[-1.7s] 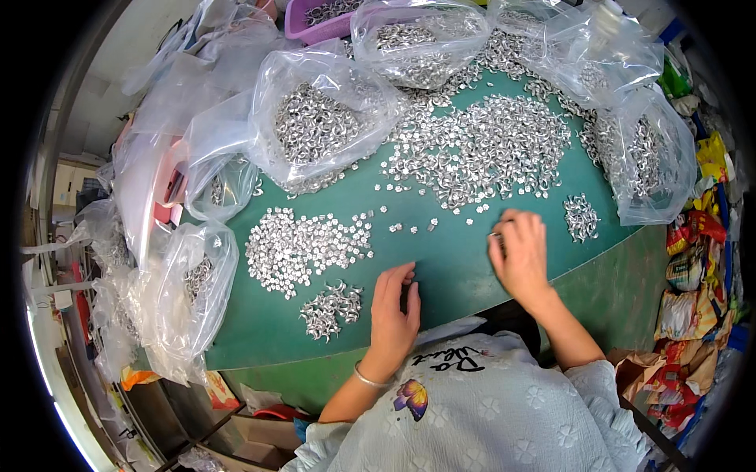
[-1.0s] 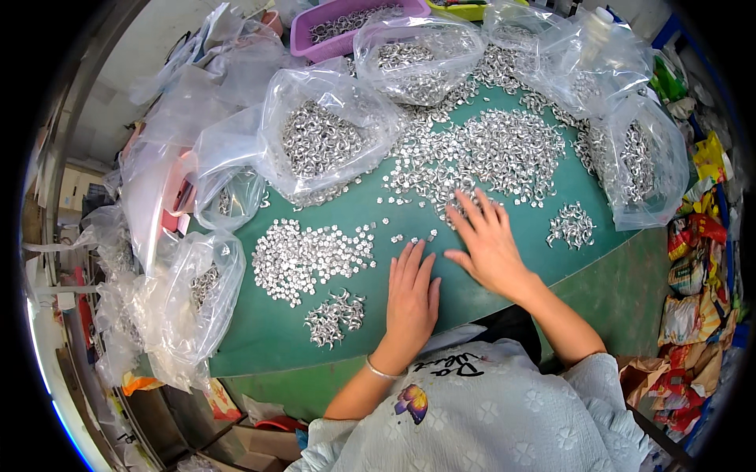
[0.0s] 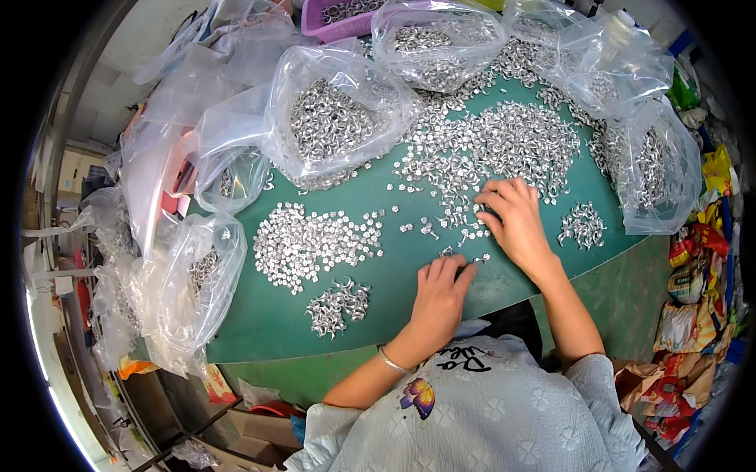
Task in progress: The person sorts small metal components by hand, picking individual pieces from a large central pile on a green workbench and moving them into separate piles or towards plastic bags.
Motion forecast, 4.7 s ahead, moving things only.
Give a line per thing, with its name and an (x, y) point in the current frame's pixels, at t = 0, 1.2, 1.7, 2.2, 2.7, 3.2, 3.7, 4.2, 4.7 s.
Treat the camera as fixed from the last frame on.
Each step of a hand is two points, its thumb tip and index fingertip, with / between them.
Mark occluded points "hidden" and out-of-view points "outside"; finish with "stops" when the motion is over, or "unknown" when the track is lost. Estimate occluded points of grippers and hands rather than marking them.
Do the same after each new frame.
left hand: (460, 283)/(471, 265) (474, 289)/(476, 272) (427, 288)/(426, 270) (433, 295)/(420, 268) (424, 290)/(424, 269) (443, 297)/(442, 277) (437, 291)/(440, 275) (420, 292)/(422, 273) (420, 284)/(421, 266)
right hand: (482, 213)/(481, 203) (469, 251)/(467, 239) (451, 253)/(452, 242) (456, 274)/(456, 263) (466, 285)/(460, 265) (440, 243)/(440, 233) (448, 223)/(449, 214) (471, 260)/(472, 248) (463, 230)/(461, 218)

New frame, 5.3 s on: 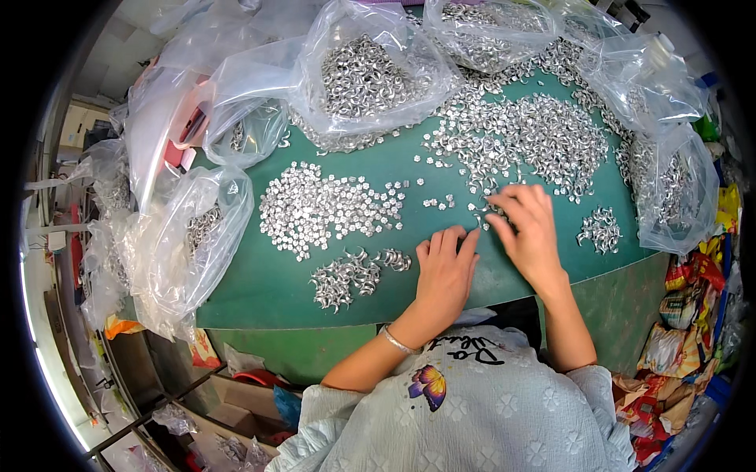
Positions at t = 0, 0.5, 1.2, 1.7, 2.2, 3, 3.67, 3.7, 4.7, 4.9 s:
left hand: (473, 258)/(475, 236) (463, 258)/(465, 231) (471, 267)/(468, 252) (444, 261)/(449, 239) (431, 260)/(434, 250) (423, 263)/(421, 254) (448, 268)/(456, 248) (449, 268)/(458, 249) (403, 265)/(412, 255) (405, 264)/(414, 248)
right hand: (492, 216)/(494, 205) (476, 245)/(473, 234) (480, 234)/(482, 227) (495, 226)/(495, 221) (492, 223)/(494, 219) (483, 230)/(484, 221) (488, 240)/(485, 229) (488, 241)/(485, 231) (557, 246)/(562, 237) (560, 235)/(570, 219)

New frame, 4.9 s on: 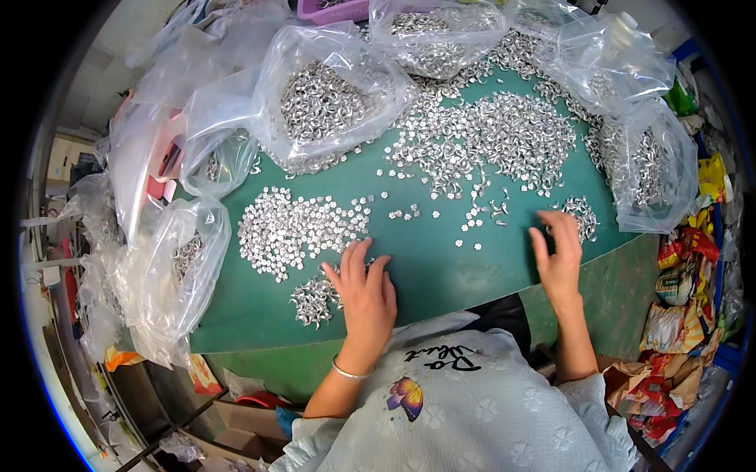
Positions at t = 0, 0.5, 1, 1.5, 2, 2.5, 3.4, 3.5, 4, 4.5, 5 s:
left hand: (380, 277)/(386, 261) (416, 271)/(421, 252) (435, 269)/(441, 246) (449, 257)/(455, 228) (469, 256)/(472, 224) (465, 258)/(473, 238) (452, 252)/(457, 230) (450, 254)/(455, 231) (449, 248)/(452, 221) (468, 269)/(475, 242) (457, 269)/(461, 244)
right hand: (534, 231)/(542, 213) (498, 228)/(504, 216) (505, 220)/(512, 209) (487, 230)/(489, 221) (510, 213)/(511, 202) (505, 201)/(509, 199) (503, 242)/(510, 223) (495, 245)/(502, 230) (498, 213)/(500, 193) (490, 196)/(486, 185) (501, 233)/(502, 225)

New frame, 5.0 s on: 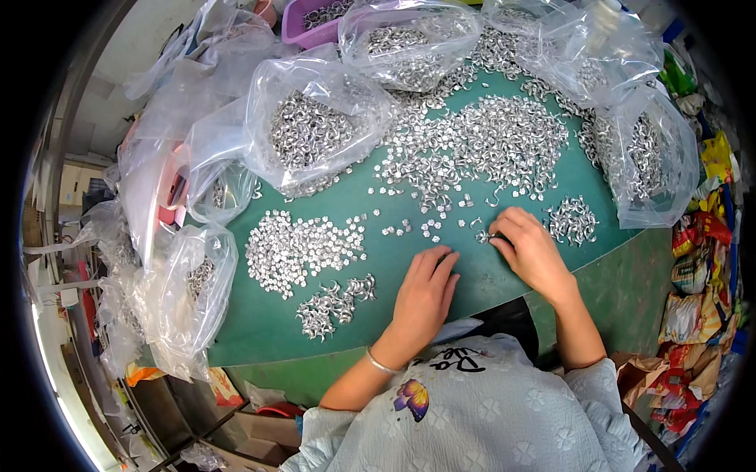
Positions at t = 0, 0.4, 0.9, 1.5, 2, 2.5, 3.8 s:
pinch of curved silver metal pieces: hidden hidden hidden hidden (466, 256) (452, 271) (376, 292)
left hand: (454, 279)/(456, 254) (463, 274)/(468, 247) (471, 251)/(478, 219) (469, 275)/(476, 253) (471, 276)/(475, 255) (440, 302)/(434, 264) (388, 302)/(367, 276)
right hand: (498, 240)/(498, 232) (506, 216)/(505, 208) (523, 218)/(527, 216) (491, 243)/(487, 230) (491, 234)/(488, 225) (456, 286)/(449, 258) (387, 292)/(372, 281)

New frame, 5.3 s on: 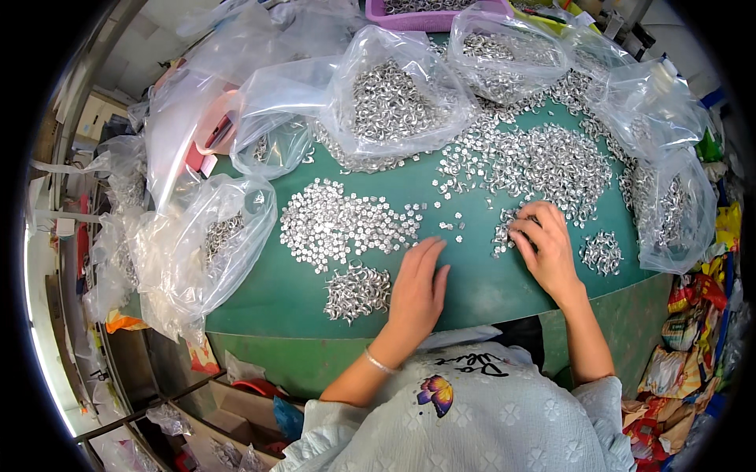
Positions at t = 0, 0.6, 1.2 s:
left hand: (444, 270)/(441, 242) (448, 271)/(451, 247) (459, 286)/(464, 273)
right hand: (513, 236)/(516, 227) (468, 271)/(465, 265) (529, 221)/(532, 213)

